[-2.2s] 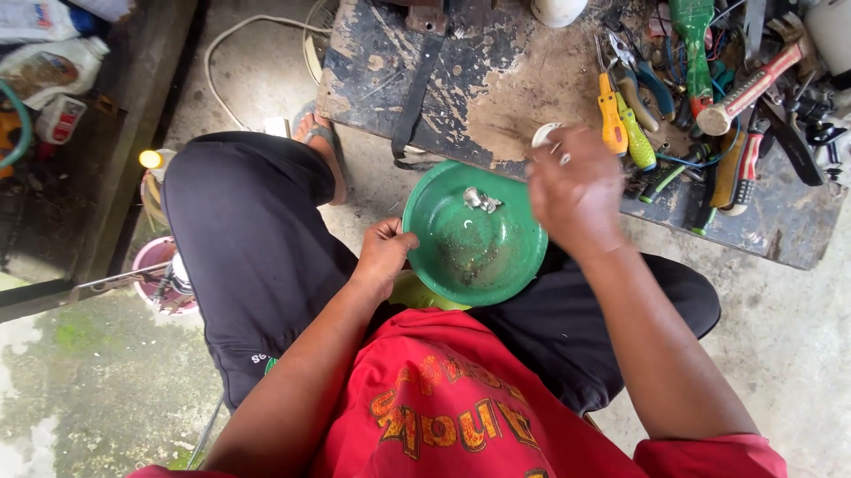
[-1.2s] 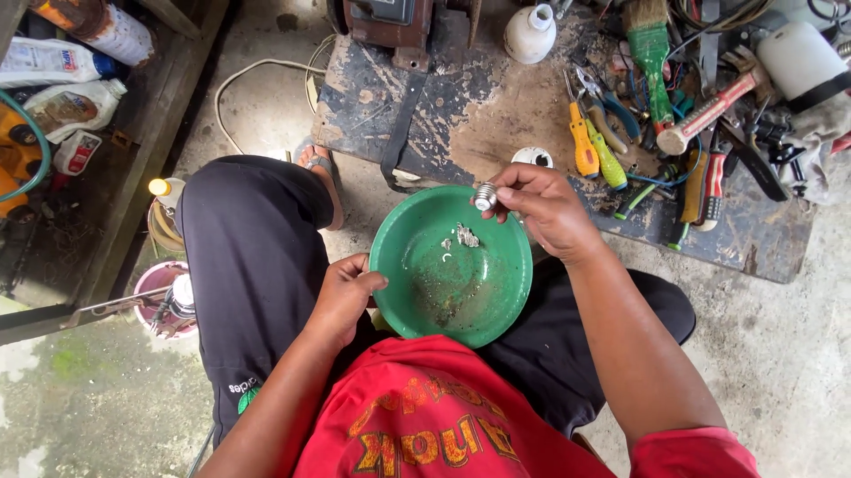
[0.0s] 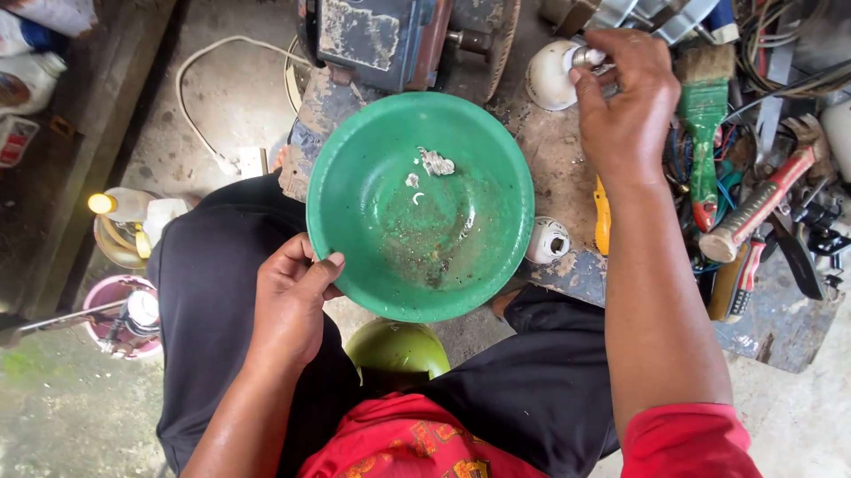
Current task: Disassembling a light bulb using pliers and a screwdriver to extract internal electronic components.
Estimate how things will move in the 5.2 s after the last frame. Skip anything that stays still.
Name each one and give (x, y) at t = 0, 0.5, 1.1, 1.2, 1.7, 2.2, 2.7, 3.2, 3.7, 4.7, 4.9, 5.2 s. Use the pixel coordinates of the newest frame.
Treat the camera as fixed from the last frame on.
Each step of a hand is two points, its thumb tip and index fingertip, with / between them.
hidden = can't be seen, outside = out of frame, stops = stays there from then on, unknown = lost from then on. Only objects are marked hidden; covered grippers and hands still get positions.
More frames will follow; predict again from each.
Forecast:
green plastic bowl: (420, 207) (425, 202) (410, 207) (403, 215) (53, 129) (231, 99) (236, 103) (230, 88) stops
metal bulb screw cap: (589, 57) (588, 57) (576, 50) (580, 47) (562, 66) (626, 59) (589, 81) (553, 103) (572, 124) (585, 126) (564, 126) (566, 133)
white light bulb: (555, 74) (555, 74) (552, 67) (556, 64) (536, 83) (580, 99) (540, 108) (500, 117) (523, 123) (542, 130) (539, 135) (546, 146)
left hand: (338, 260)/(326, 270) (347, 260)/(334, 270) (319, 273)/(311, 286) (295, 286)/(290, 296) (3, 246)/outside (203, 155)/(201, 157) (244, 171)/(248, 172) (265, 156)/(280, 125) (536, 160)/(543, 139) (544, 173)/(528, 96) (548, 174)/(557, 94) (560, 159)/(566, 105)
right hand: (587, 69)/(596, 29) (592, 73)/(586, 31) (590, 72)/(565, 34) (590, 71)/(571, 31) (571, 88)/(567, 54) (622, 73)/(630, 49) (579, 106)/(591, 77) (542, 116)/(538, 87) (571, 139)/(565, 114) (575, 138)/(586, 105) (563, 140)/(571, 109) (574, 153)/(577, 113)

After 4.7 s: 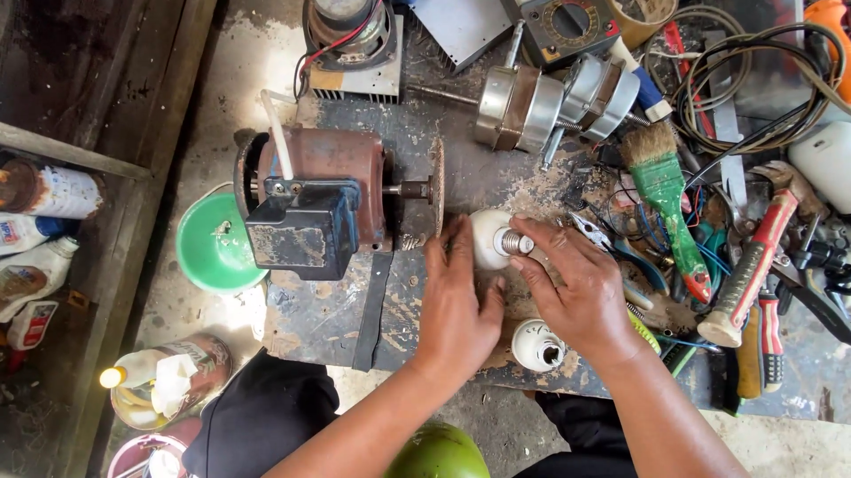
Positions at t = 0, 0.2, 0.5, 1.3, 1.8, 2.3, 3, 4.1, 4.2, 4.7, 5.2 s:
metal bulb screw cap: (517, 243) (501, 243) (507, 246) (502, 239) (503, 260) (493, 269) (522, 254) (558, 309) (556, 304) (548, 278) (541, 257)
white light bulb: (489, 239) (488, 243) (497, 250) (496, 239) (503, 243) (492, 254) (502, 276) (527, 308) (529, 284) (522, 250) (503, 269)
left hand: (498, 283)/(466, 216) (503, 282)/(488, 214) (510, 266)/(501, 219) (500, 252)/(498, 229) (493, 277)/(498, 240) (490, 277)/(493, 246) (520, 300)/(514, 233) (504, 256)/(529, 262) (506, 263)/(518, 258) (511, 282)/(507, 253) (480, 404)/(475, 381)
right hand: (513, 254)/(512, 227) (504, 254)/(502, 229) (520, 261)/(511, 228) (502, 252)/(502, 236) (494, 291)/(505, 248) (503, 298)/(505, 243) (533, 268)/(531, 241) (561, 269)/(567, 295) (563, 251)/(558, 280) (550, 234)/(570, 264) (525, 267)/(534, 254)

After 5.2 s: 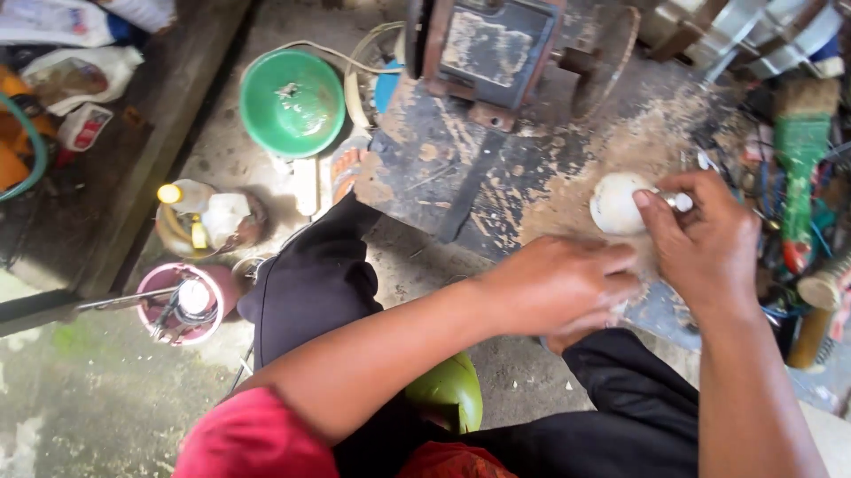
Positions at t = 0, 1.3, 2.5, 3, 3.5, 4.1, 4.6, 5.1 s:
metal bulb screw cap: (675, 202) (687, 223) (746, 171) (744, 185) (742, 199) (714, 180) stops
white light bulb: (622, 204) (639, 225) (683, 173) (683, 181) (683, 189) (667, 180) stops
white cup-shaped bulb housing: (640, 284) (640, 284) (640, 284) (318, 118) (273, 46) (571, 206) (559, 210) (548, 186)
pliers with blue and tan handles: (765, 207) (765, 207) (765, 207) (765, 207) (765, 207) (765, 207) (765, 207) (734, 167)
left hand: (594, 321)/(606, 296) (248, 246)/(248, 230) (281, 120)/(281, 117) (314, 127)/(306, 124) (260, 69)/(255, 71) (626, 214)/(639, 204) (633, 206)/(649, 169) (581, 160)/(600, 155)
right hand: (651, 209)/(668, 198) (652, 230)/(672, 205) (731, 195)/(747, 168) unknown

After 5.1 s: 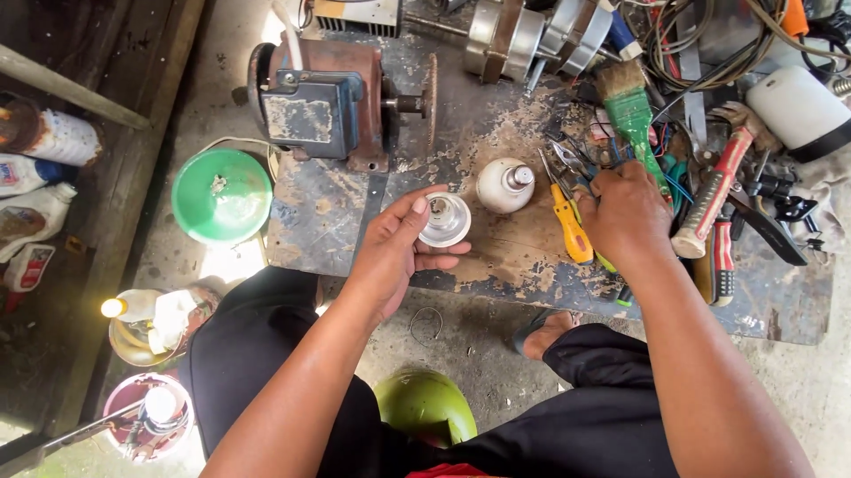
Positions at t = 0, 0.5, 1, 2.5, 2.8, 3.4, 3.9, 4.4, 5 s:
pliers with blue and tan handles: (574, 165) (571, 198) (522, 228) (504, 243) (503, 244) (495, 233) (495, 236) (485, 239) (478, 247)
left hand: (419, 198)/(444, 189) (434, 200)/(450, 213) (449, 216)/(442, 202) (416, 229)/(437, 200) (418, 227)/(441, 197) (426, 203)/(435, 208) (434, 191)/(430, 211) (420, 186)/(429, 208) (409, 196)/(437, 226)
right hand: (586, 202)/(601, 194) (549, 236)/(566, 231) (529, 260)/(541, 240) (505, 274)/(524, 257) (503, 274)/(529, 271) (499, 254)/(512, 251) (491, 268)/(505, 257) (503, 272)/(496, 256) (483, 269)/(499, 277)

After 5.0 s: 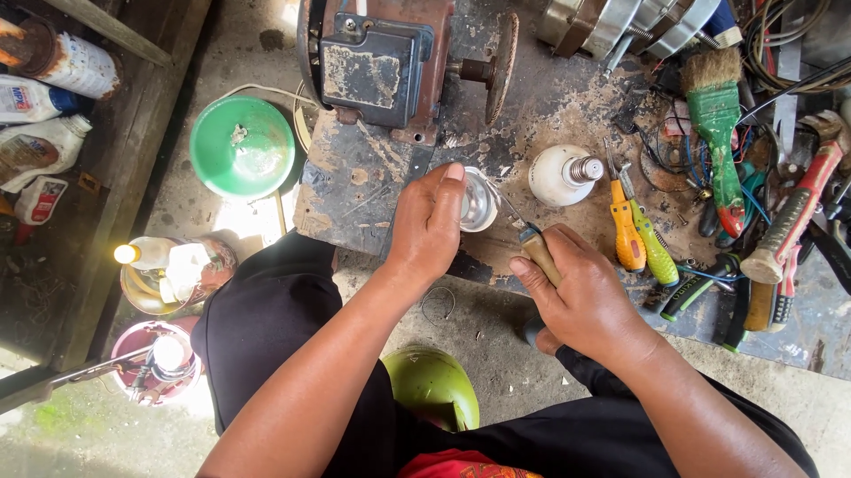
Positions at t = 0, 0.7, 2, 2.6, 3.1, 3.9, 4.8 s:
white cup-shaped bulb housing: (475, 200) (471, 201) (468, 211) (474, 210) (466, 213) (463, 228) (477, 210)
left hand: (445, 168)/(471, 204) (450, 168)/(468, 196) (466, 157)/(463, 202) (459, 154)/(485, 198) (462, 153)/(475, 198) (471, 163)/(464, 202) (482, 166)/(470, 219)
right hand: (520, 255)/(534, 265) (531, 257)/(541, 258) (521, 255)/(537, 267) (518, 270)/(542, 272) (523, 264)/(542, 265) (526, 269)/(541, 280) (537, 262)/(558, 244)

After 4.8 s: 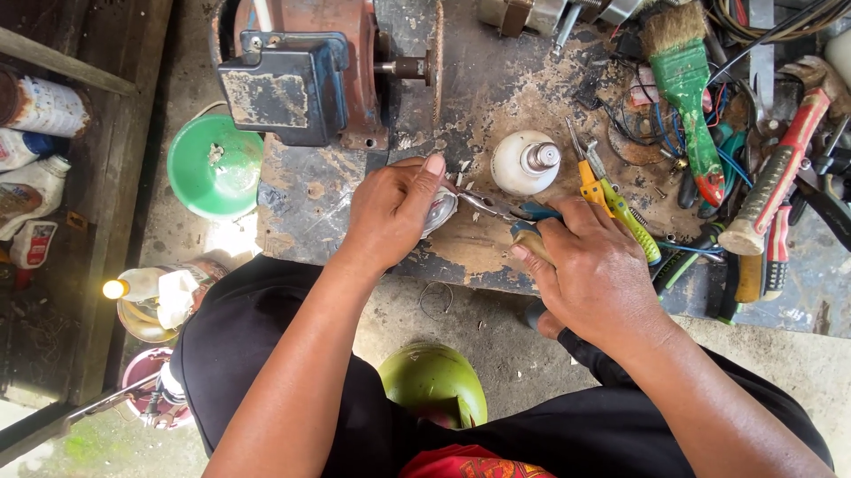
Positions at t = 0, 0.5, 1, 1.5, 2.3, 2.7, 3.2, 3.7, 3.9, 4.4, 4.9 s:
white cup-shaped bulb housing: (439, 206) (442, 207) (443, 207) (447, 209) (458, 195) (447, 205) (448, 211) (441, 213) (457, 210) (453, 221) (466, 202)
pliers with blue and tan handles: (520, 220) (516, 221) (515, 222) (517, 225) (518, 220) (509, 234) (515, 243) (513, 238) (524, 234) (517, 234) (524, 232)
left hand: (434, 160)/(436, 214) (434, 161)/(438, 215) (442, 160)/(434, 219) (443, 165)/(441, 207) (465, 179)/(476, 188) (440, 177)/(456, 193) (453, 184)/(468, 194) (443, 180)/(466, 186) (457, 163)/(470, 197) (452, 168)/(445, 201) (470, 204)/(479, 187)
right hand: (514, 250)/(538, 227) (515, 249)/(539, 228) (513, 250)/(539, 232) (510, 252)/(536, 240) (504, 244)/(522, 251) (509, 263)/(514, 274) (509, 256)/(521, 278) (513, 266)/(524, 289) (515, 256)/(534, 265) (503, 259)/(530, 264) (515, 252)/(535, 270)

